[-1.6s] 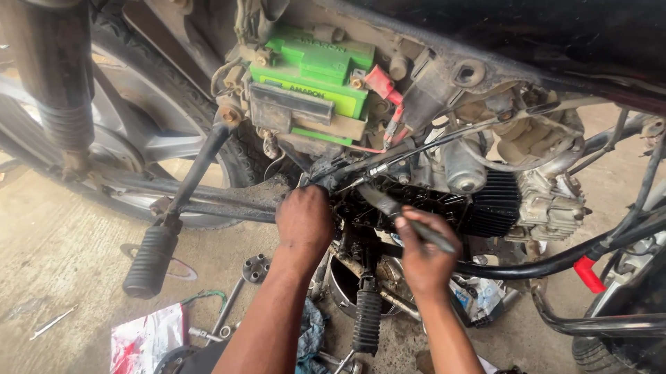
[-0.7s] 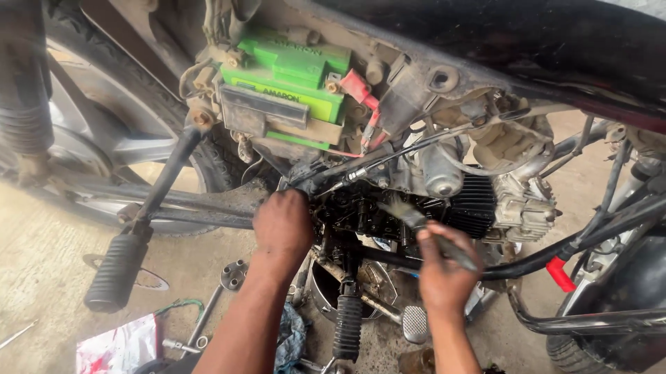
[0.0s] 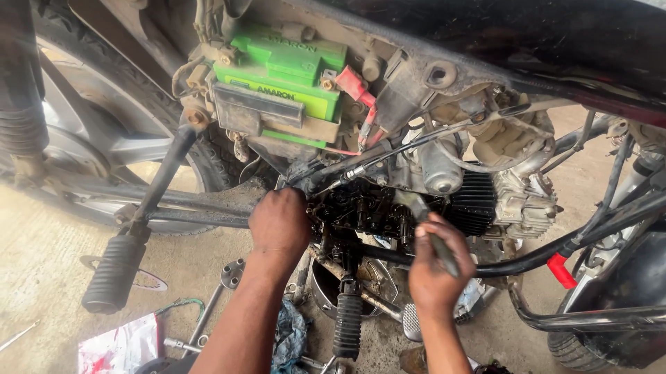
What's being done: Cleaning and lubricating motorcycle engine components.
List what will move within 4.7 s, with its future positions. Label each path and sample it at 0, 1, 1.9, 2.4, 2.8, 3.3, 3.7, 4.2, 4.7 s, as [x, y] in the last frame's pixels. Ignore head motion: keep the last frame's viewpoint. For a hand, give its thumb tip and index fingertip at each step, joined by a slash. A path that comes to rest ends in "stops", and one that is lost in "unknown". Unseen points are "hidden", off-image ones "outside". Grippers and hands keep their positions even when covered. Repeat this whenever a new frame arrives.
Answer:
dark-handled paintbrush: [431, 231] [441, 234] [452, 241] [461, 247] [437, 262] [437, 278] [426, 274] [442, 270] [440, 269]
right hand: [413, 232]/[416, 227] [447, 234]/[453, 228] [440, 241]/[443, 232] [442, 253]/[446, 245] [437, 261]/[441, 252] [424, 274]/[429, 268] [405, 260]/[413, 253] [425, 268]/[431, 261] [430, 264]/[433, 261]

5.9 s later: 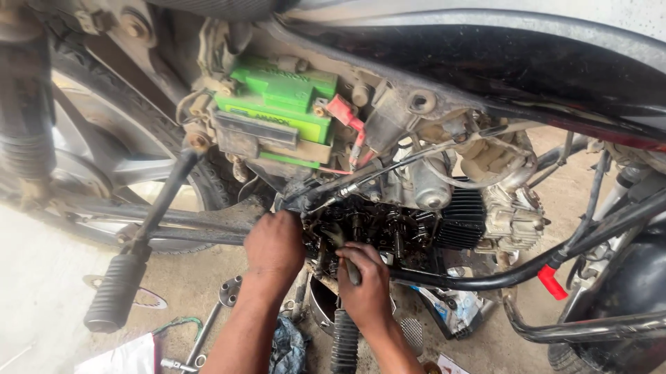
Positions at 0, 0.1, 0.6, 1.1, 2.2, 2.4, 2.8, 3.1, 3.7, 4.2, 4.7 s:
dark-handled paintbrush: [344, 257] [343, 267] [344, 259] [384, 294] hidden hidden hidden hidden hidden hidden hidden
small metal gear: hidden hidden hidden hidden hidden [395, 252] [395, 267] [503, 294] outside outside [462, 299]
left hand: [289, 237]/[289, 232] [288, 236]/[287, 230] [288, 237]/[289, 234] [289, 236]/[289, 233] [290, 245]/[297, 241] [285, 241]/[291, 243] [284, 243]/[288, 245] [288, 245]/[291, 244] outside/[663, 343] outside [467, 264]/[468, 253]
right hand: [342, 267]/[340, 256] [341, 269]/[338, 259] [344, 265]/[340, 253] [375, 297]/[372, 288] [411, 248]/[396, 266] [409, 235]/[385, 250] [407, 252]/[384, 266] [430, 296]/[401, 310] outside outside [478, 298]/[453, 298]

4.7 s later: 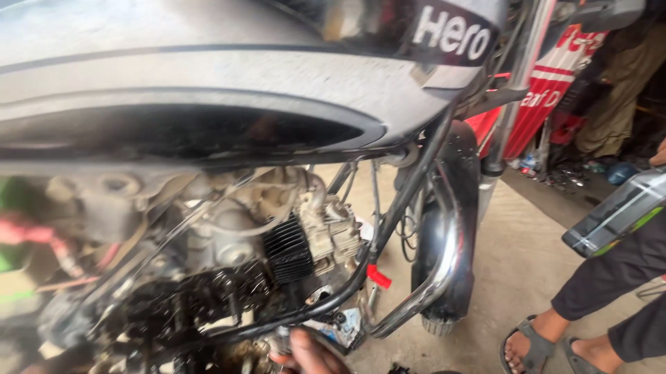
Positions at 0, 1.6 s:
left hand: [301, 287]/[302, 275] outside
right hand: [291, 333]/[273, 343] [317, 373]/outside

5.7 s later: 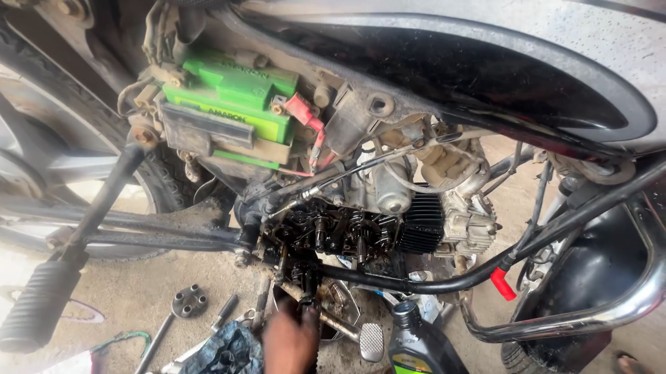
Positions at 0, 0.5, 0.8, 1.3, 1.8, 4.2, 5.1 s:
black oil bottle with green label: hidden hidden hidden [390, 343] [394, 347] [445, 368] outside
left hand: [309, 314]/[291, 303] [307, 323]/[286, 311] [297, 328]/[286, 316] [294, 326]/[284, 316] [296, 326]/[285, 316] outside/[437, 349] outside/[437, 348]

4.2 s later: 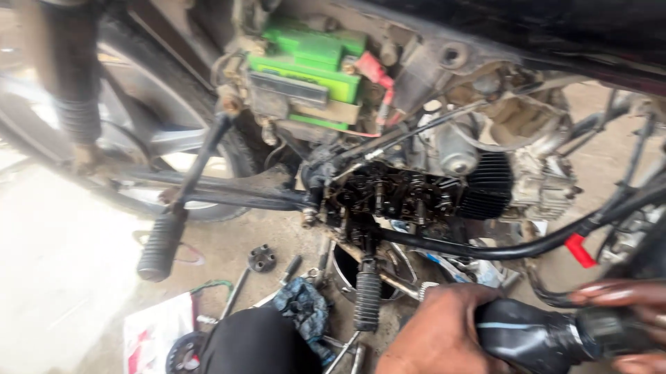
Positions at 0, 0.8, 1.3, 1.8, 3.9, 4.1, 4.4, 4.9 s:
dark-handled paintbrush: hidden hidden hidden hidden [397, 290] [415, 293] [430, 281] [477, 246]
black oil bottle with green label: [515, 335] [508, 345] [510, 349] [528, 352] hidden hidden hidden hidden
black bottle cap: hidden [580, 354] [582, 360] [612, 356] hidden hidden hidden hidden
left hand: [504, 363]/[505, 316] outside/[506, 317] outside/[507, 317] outside/[519, 312] unknown

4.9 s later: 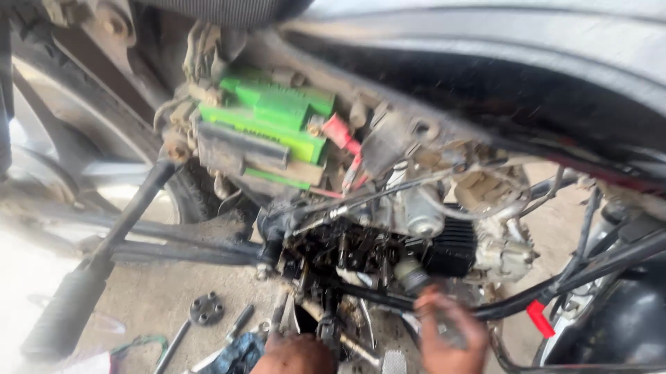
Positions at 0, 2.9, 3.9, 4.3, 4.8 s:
dark-handled paintbrush: [430, 299] [355, 269] [388, 280] [359, 286] [345, 287]
right hand: [414, 300]/[418, 290] [355, 278]/[349, 265] [379, 296]/[374, 281] [353, 299]/[352, 282] [343, 297]/[337, 285]

